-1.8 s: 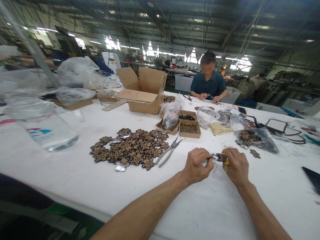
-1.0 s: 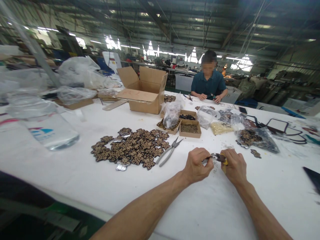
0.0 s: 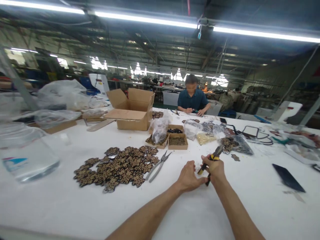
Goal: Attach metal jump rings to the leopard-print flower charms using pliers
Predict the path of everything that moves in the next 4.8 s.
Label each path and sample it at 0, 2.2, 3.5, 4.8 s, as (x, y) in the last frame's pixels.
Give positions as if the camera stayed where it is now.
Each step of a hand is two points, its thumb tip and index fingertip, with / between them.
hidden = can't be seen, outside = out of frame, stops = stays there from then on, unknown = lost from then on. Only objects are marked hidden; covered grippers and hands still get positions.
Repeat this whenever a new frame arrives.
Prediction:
yellow and black pliers: (211, 162) (213, 165) (201, 192) (199, 197)
leopard-print flower charm: hidden hidden (236, 194) (206, 161)
left hand: (204, 177)/(197, 166) (209, 175)/(207, 171) (214, 184)/(208, 186) (202, 161)/(202, 162)
right hand: (203, 156)/(208, 159) (207, 157)/(214, 165) (235, 195)/(240, 195) (204, 165)/(203, 167)

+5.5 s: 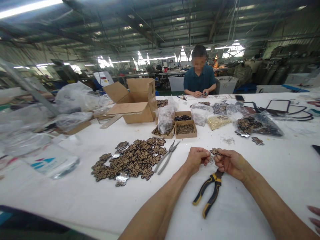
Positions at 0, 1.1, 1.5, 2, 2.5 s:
leopard-print flower charm: (215, 153) (215, 153) (213, 150) (197, 153) (183, 150)
left hand: (211, 153)/(210, 157) (209, 155)/(209, 157) (206, 152)/(205, 152) (198, 149)/(198, 149) (175, 145)/(175, 145)
right hand: (218, 150)/(220, 158) (217, 152)/(218, 158) (218, 152)/(215, 158) (225, 150)/(224, 155) (227, 154)/(226, 157)

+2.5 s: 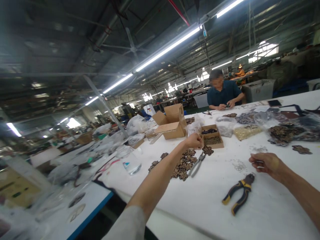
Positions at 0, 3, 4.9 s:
right hand: (251, 155)/(252, 159) (241, 143)/(249, 151) unknown

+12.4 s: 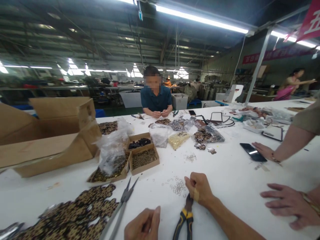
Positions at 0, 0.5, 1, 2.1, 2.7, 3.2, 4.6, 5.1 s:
leopard-print flower charm: (212, 151) (212, 151) (212, 151) (213, 153) (214, 153) (210, 154) (153, 192) (156, 193)
right hand: (187, 179)/(195, 188) (186, 178)/(194, 186) (188, 174)/(195, 181) (211, 153)/(219, 152) (213, 155)/(218, 153) (205, 154)/(207, 157) (177, 187)/(177, 188) (173, 180)/(174, 180)

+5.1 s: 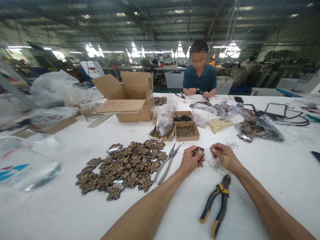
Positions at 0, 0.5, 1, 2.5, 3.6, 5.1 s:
leopard-print flower charm: (199, 152) (203, 158) (203, 161) (203, 165) (200, 166) (199, 162)
small metal jump ring: (210, 149) (208, 151) (206, 154) hidden hidden (205, 156)
left hand: (205, 151)/(202, 154) (207, 154)/(206, 158) (208, 156)/(207, 159) (208, 161)/(207, 162) (205, 163)/(205, 164) (203, 157)/(203, 160)
right hand: (212, 149)/(211, 150) (209, 151)/(209, 152) (207, 155)/(208, 156) (215, 161)/(204, 161) (208, 161)/(207, 163) (207, 157)/(206, 158)

